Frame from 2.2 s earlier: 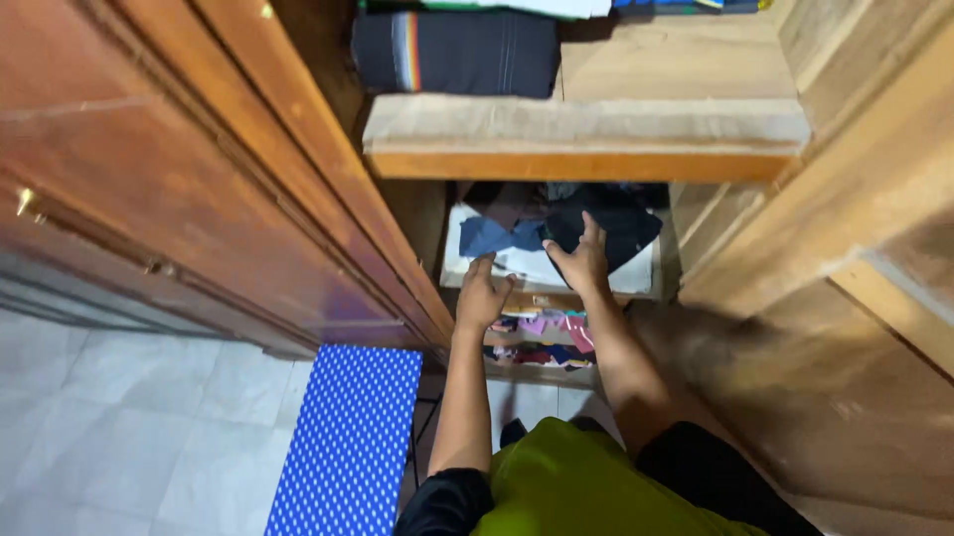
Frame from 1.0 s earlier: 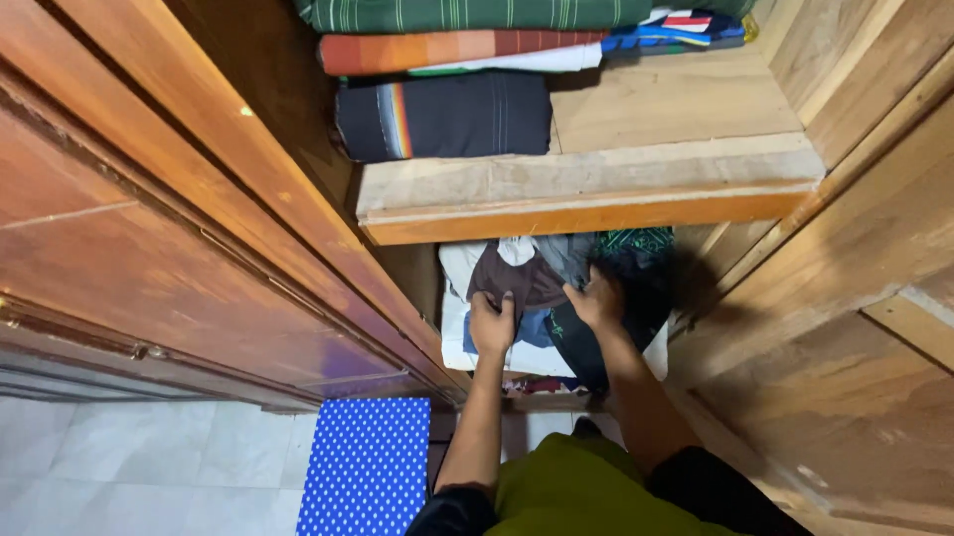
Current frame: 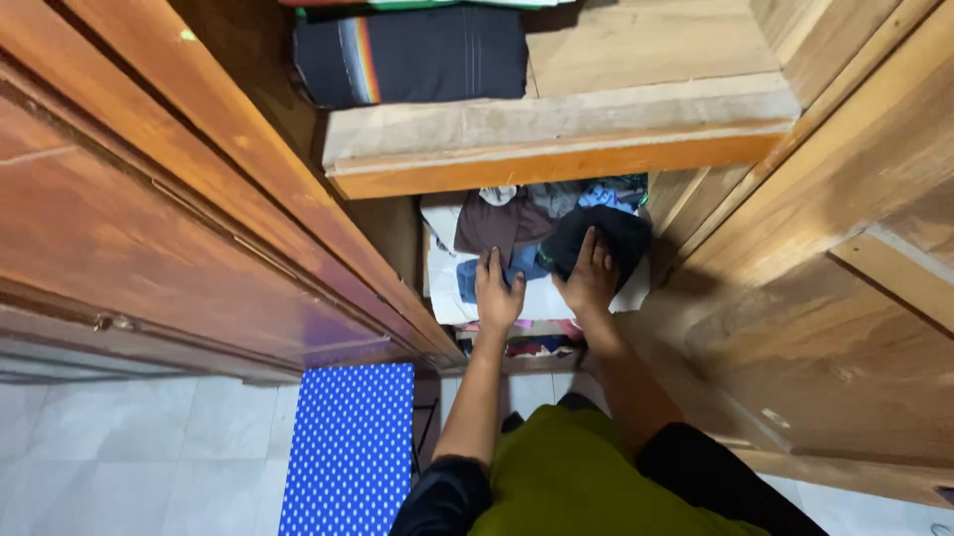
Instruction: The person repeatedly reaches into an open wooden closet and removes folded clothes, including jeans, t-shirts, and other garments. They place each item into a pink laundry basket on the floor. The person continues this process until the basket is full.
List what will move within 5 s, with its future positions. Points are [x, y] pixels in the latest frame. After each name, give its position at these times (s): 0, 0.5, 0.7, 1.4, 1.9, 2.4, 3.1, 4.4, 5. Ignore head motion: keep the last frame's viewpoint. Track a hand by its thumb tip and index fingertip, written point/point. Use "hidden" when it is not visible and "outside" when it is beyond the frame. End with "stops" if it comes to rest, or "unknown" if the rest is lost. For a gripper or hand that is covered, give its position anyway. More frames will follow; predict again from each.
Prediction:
black garment with green lettering: [596, 243] [576, 234] [533, 285] [413, 347] [444, 305] [468, 299] [421, 360] [499, 523] outside
gray garment: [555, 198] [555, 198] [555, 198] [555, 198] [555, 198] [548, 210] [490, 334] [551, 512] outside
cream star-print garment: [498, 195] [498, 195] [498, 195] [498, 195] [498, 195] [498, 195] [453, 256] [431, 493] outside
left hand: [520, 274]/[493, 246] [528, 277]/[502, 263] [503, 304]/[525, 283] [389, 331]/[408, 300] [329, 328]/[353, 295] [428, 279]/[438, 251] [467, 296]/[465, 272] outside/[471, 498] outside
right hand: [550, 271]/[595, 219] [600, 254]/[612, 224] [570, 303]/[571, 262] [483, 270]/[499, 213] [533, 226]/[554, 217] [548, 174]/[562, 152] [527, 362]/[486, 319] [516, 429]/[511, 411] outside

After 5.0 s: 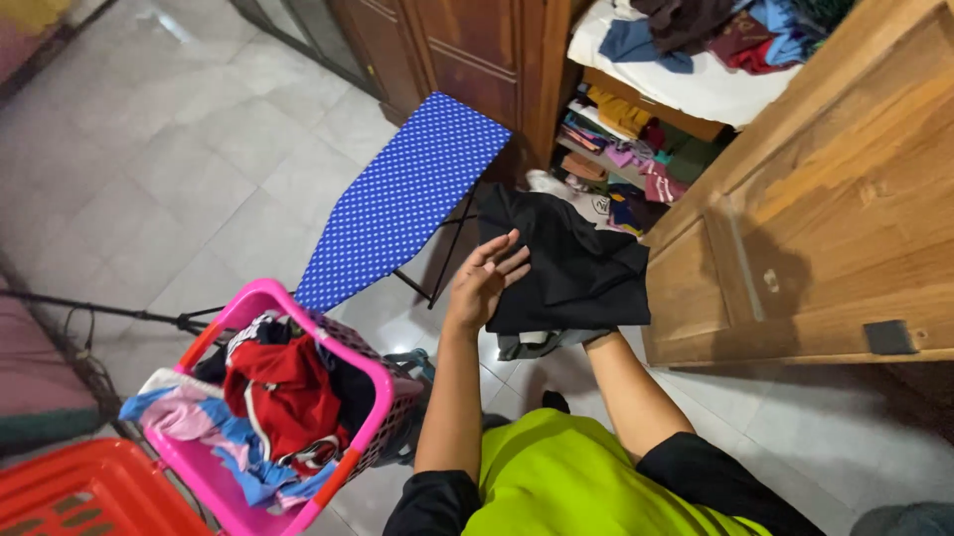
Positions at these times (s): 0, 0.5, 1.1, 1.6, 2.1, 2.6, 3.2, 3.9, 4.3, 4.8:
black garment with green lettering: [566, 268] [410, 325] [220, 503] stops
gray garment: [540, 342] [409, 405] [255, 442] [309, 417] [286, 415] stops
cream star-print garment: [569, 195] [424, 258] [169, 452] [219, 426] [179, 434] stops
brown garment with light blue trim: [686, 18] [686, 18] [686, 18] [686, 18] [686, 18] [686, 18] [686, 18] [686, 18] [623, 36] [668, 50]
left hand: [490, 263]/[505, 236] [293, 360]/[301, 344] [199, 464]/[203, 443] [302, 432]/[295, 408] [274, 399]/[250, 392] [415, 310]/[385, 280] [531, 215]/[502, 184] [579, 67]/[564, 57] [615, 27]/[597, 4] [624, 88]/[638, 77]
right hand: [585, 228]/[565, 217] [419, 290]/[407, 276] [270, 478]/[250, 430] [307, 430]/[307, 399] [304, 391]/[307, 372] [470, 301]/[488, 277] [580, 214]/[606, 194] [634, 79]/[655, 79] [643, 38]/[654, 39] [663, 21]/[640, 25]

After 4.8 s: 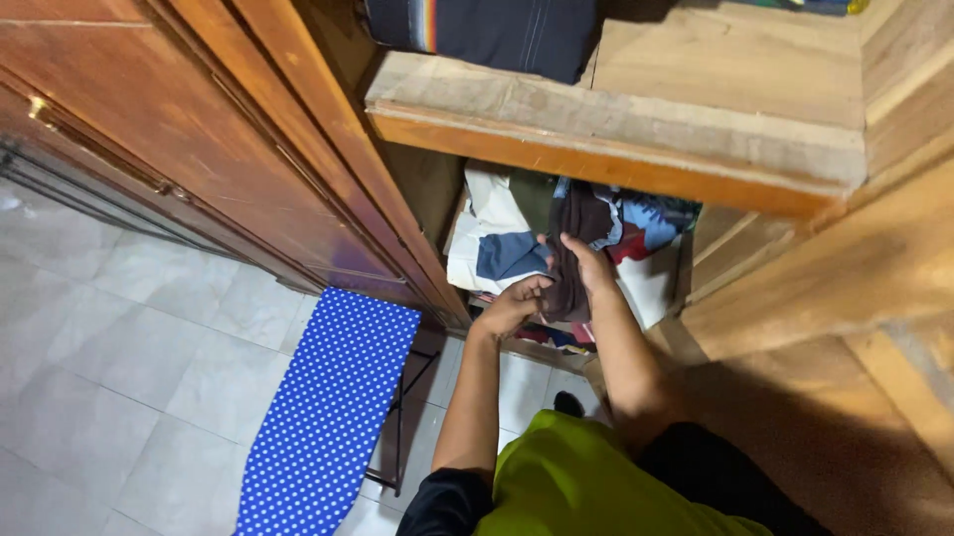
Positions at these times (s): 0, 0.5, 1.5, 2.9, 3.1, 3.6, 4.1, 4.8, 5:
brown garment with light blue trim: [578, 246] [515, 304] [531, 417] outside outside outside outside outside outside
left hand: [546, 305]/[557, 287] [462, 330]/[446, 288] [486, 389]/[496, 363] outside outside outside outside outside/[386, 523] [470, 504]/[443, 466]
right hand: [565, 234]/[541, 235] [516, 348]/[508, 342] [570, 387]/[562, 359] outside outside outside outside [465, 531]/[467, 501] [510, 481]/[518, 452]

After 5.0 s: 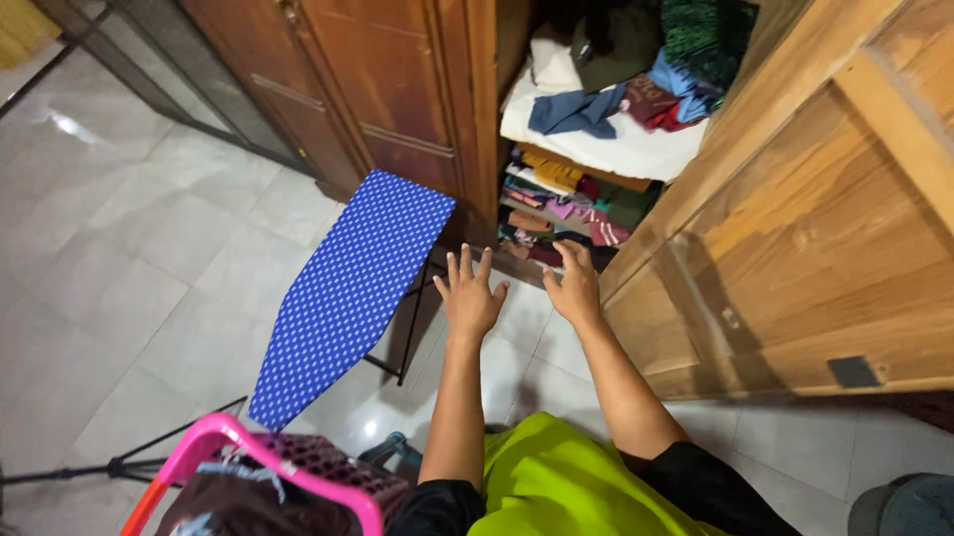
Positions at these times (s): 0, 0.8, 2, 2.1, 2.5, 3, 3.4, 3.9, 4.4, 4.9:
olive green garment: [614, 45] [614, 45] [609, 75] [602, 76] [588, 100] [619, 153] [616, 190] [499, 302] [335, 448] outside
left hand: [506, 286]/[487, 250] [535, 116]/[528, 87] [528, 57]/[532, 61] [528, 50]/[544, 49] [567, 99]/[578, 87] [599, 134]/[586, 111] [559, 175]/[542, 153] [409, 323]/[396, 284] [232, 519]/[228, 474] [304, 526]/[258, 504]
right hand: [544, 269]/[555, 240] [572, 104]/[601, 78] [659, 51]/[659, 34] [650, 51]/[649, 36] [617, 63]/[609, 58] [639, 123]/[625, 115] [636, 137]/[610, 136] [520, 258]/[507, 250] [346, 381]/[346, 367] [293, 535]/[268, 497]

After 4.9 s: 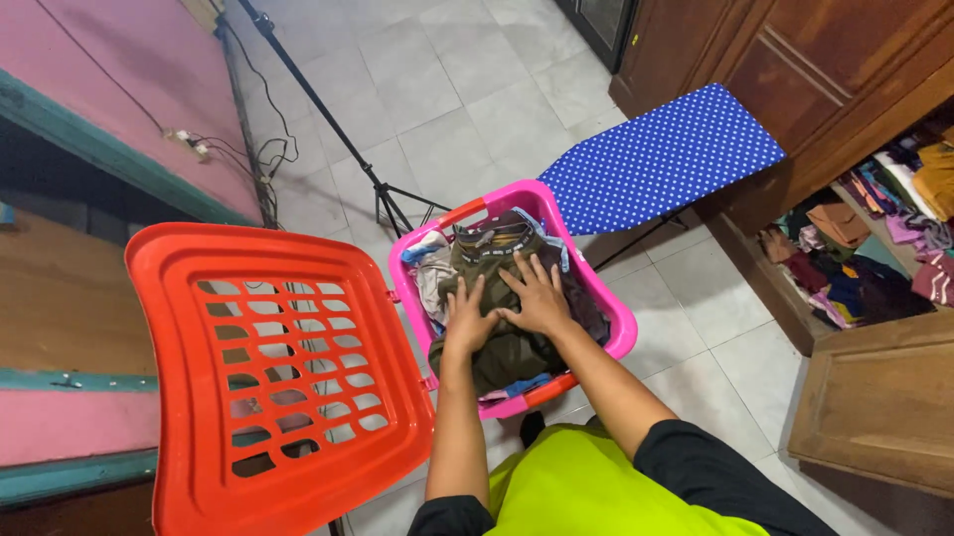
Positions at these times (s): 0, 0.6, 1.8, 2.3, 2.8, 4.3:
cream and blue garment: outside outside outside outside outside [944, 212]
left hand: [503, 314]/[480, 274] [512, 276]/[489, 254] [953, 181]/outside outside outside [938, 200]/[942, 205]
right hand: [500, 312]/[501, 270] [547, 275]/[542, 257] outside outside outside outside

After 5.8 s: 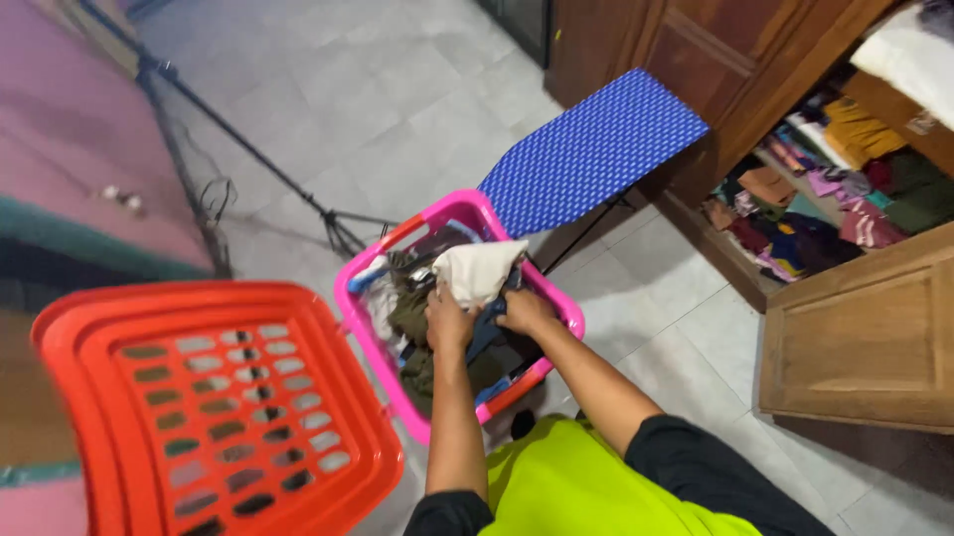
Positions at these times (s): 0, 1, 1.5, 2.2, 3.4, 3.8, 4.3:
cream and blue garment: [484, 290] hidden hidden hidden hidden hidden [518, 242]
black shorts with zip pocket: outside outside outside outside outside outside [905, 128]
left hand: [483, 306]/[440, 279] [794, 147]/[777, 102] [862, 46]/[853, 22] [875, 0]/outside [858, 25]/[860, 56] [848, 103]/[848, 93] [788, 159]/[773, 134]
right hand: [497, 326]/[502, 296] [838, 158]/[851, 148] [906, 51]/[913, 55] outside/[941, 22] outside [945, 121]/[929, 98] [873, 163]/[853, 142]

